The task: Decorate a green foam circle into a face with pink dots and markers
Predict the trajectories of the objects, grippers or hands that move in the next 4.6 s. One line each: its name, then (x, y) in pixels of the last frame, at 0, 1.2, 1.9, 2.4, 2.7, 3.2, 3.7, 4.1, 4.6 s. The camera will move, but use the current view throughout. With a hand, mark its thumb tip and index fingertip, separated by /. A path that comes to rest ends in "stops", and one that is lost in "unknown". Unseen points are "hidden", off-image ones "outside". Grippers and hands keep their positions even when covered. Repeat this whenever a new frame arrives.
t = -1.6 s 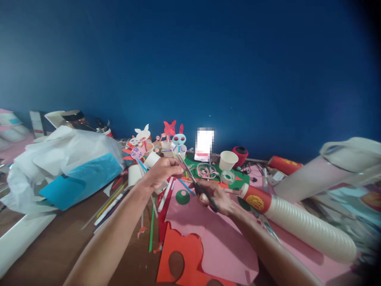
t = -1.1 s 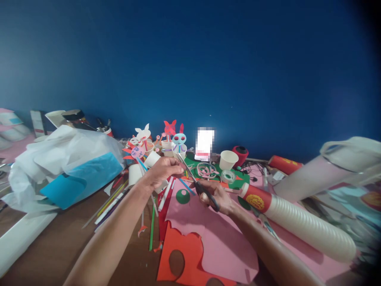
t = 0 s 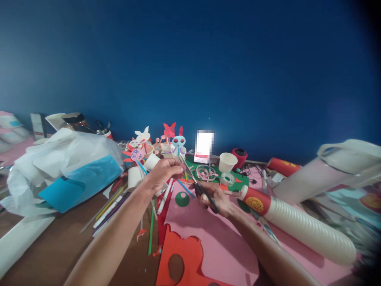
left hand: (184, 169)/(184, 170) (185, 171)/(185, 173) (183, 176)/(184, 176) (182, 177)/(184, 177) (183, 177)/(184, 176) (186, 169)/(184, 169) stops

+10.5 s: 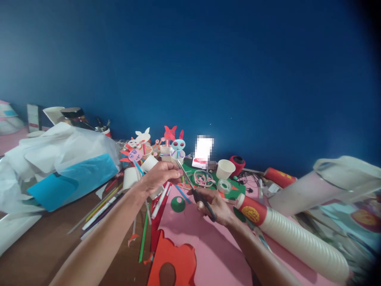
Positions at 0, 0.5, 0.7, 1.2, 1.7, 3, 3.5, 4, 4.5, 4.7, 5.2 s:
black-handled scissors: (195, 193) (195, 193) (195, 194) (195, 195) (196, 196) (221, 175) (215, 177) (217, 175) (220, 174) (217, 174) (206, 180)
small pink foam dot: (181, 172) (182, 173) (181, 173) (181, 174) (179, 175) (201, 183) (199, 181) (198, 180) (204, 184) (204, 185) (193, 176)
left hand: (183, 173)/(183, 176) (182, 174)/(182, 176) (182, 176)/(182, 177) (181, 176)/(182, 178) (180, 178)/(181, 179) (202, 182)/(202, 187) (197, 178)/(198, 187) (197, 176)/(195, 182) (200, 176)/(201, 185) (202, 180)/(203, 184) (193, 171)/(193, 175)
right hand: (195, 204)/(188, 196) (197, 205)/(188, 196) (198, 204)/(187, 197) (197, 205)/(188, 198) (196, 209)/(189, 199) (206, 186)/(210, 174) (203, 194)/(207, 180) (203, 190)/(208, 176) (205, 188)/(210, 175) (204, 189)/(209, 176) (202, 193)/(199, 179)

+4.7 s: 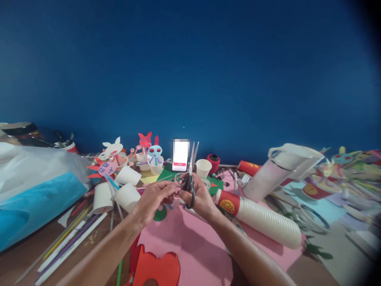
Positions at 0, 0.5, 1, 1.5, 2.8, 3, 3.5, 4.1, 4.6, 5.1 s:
black-handled scissors: (190, 176) (179, 184) (171, 193) (170, 195) (171, 194) (173, 192) (172, 195) stops
small pink foam dot: (178, 189) (166, 182) (158, 175) (159, 177) (160, 178) (162, 176) (161, 177) (160, 177) (158, 178) (157, 179)
left hand: (175, 184)/(178, 188) (166, 177)/(167, 181) (158, 175)/(159, 176) (160, 175)/(161, 177) (162, 177)/(163, 179) (164, 177)/(165, 179) (164, 179)/(161, 182) (162, 180)/(161, 181) (160, 180)/(160, 181) (159, 182)/(160, 182)
right hand: (178, 193)/(183, 179) (176, 197)/(173, 184) (171, 209)/(166, 195) (170, 209)/(166, 197) (171, 207)/(167, 198) (171, 205)/(168, 197) (170, 206)/(169, 201) (170, 208)/(167, 200) stops

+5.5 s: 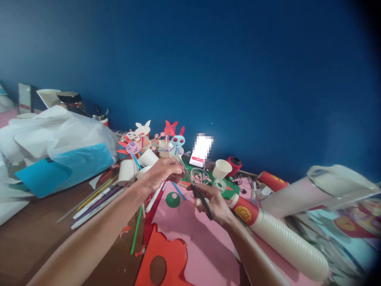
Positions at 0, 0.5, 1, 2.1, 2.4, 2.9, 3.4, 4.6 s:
black-handled scissors: (195, 188) (196, 190) (198, 191) (199, 190) (195, 229) (193, 234) (193, 237) (193, 237)
small pink foam dot: (183, 169) (182, 171) (182, 172) (169, 149) (172, 151) (178, 183) (190, 195) hidden
left hand: (183, 171)/(183, 172) (182, 172)/(183, 173) (182, 173)/(183, 174) (169, 149)/(171, 152) (174, 153)/(174, 157) (178, 180)/(180, 187) (187, 189)/(186, 197) (175, 196)/(175, 194)
right hand: (193, 202)/(187, 191) (195, 204)/(189, 193) (197, 204)/(191, 193) (200, 204)/(197, 190) (207, 240)/(198, 228) (206, 249)/(198, 239) (203, 203)/(198, 207) (192, 192)/(193, 198)

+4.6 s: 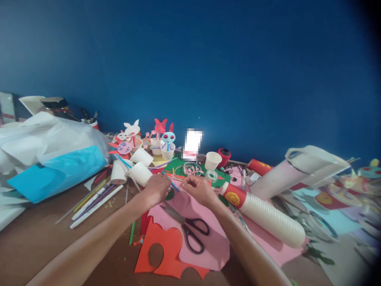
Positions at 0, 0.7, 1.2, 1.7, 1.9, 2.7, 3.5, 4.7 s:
small pink foam dot: hidden hidden (173, 181) (180, 177) (181, 178) (179, 181) (180, 183) (176, 177)
left hand: (168, 190)/(168, 188) (165, 193)/(168, 190) (174, 182)/(172, 181) (180, 180)/(179, 179) (181, 180)/(181, 180) (178, 183)/(180, 185) (178, 186)/(180, 187) (178, 178)/(174, 182)
right hand: (183, 184)/(184, 189) (181, 186)/(182, 191) (182, 182)/(183, 188) (186, 178)/(185, 181) (185, 178)/(185, 182) (185, 180)/(186, 185) (185, 183)/(185, 188) (187, 178)/(187, 179)

